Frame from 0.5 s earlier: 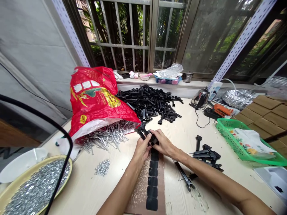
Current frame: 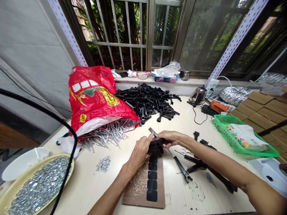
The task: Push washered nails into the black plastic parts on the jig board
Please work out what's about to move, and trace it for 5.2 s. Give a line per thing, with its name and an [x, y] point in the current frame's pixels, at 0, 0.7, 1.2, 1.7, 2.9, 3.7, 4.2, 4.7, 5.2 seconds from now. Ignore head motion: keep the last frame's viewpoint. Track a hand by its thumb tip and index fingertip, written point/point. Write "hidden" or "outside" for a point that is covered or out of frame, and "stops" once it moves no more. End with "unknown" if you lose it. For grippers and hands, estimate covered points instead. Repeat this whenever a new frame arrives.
bunch of black plastic parts: [155, 145] [135, 136] [124, 147] [95, 167] [100, 165] [91, 168] [96, 166] [105, 164] [101, 166]
black plastic part: hidden [159, 119] [131, 138] hidden hidden hidden hidden hidden hidden
silver nail: hidden hidden hidden hidden hidden hidden [129, 134] [107, 151] hidden
left hand: [148, 147]/[153, 133] [144, 141]/[144, 140] [131, 151]/[132, 151] [107, 169]/[110, 168] [110, 168]/[114, 163] [104, 169]/[106, 162] [106, 168]/[107, 162] [114, 168]/[115, 158] [110, 169]/[112, 162]
right hand: [156, 141]/[157, 143] [161, 118]/[158, 117] [128, 143]/[130, 146] [117, 146]/[120, 148] [101, 145]/[97, 146] [130, 136]/[128, 133] [136, 134]/[136, 135] [105, 153]/[109, 149] [124, 133]/[127, 136]

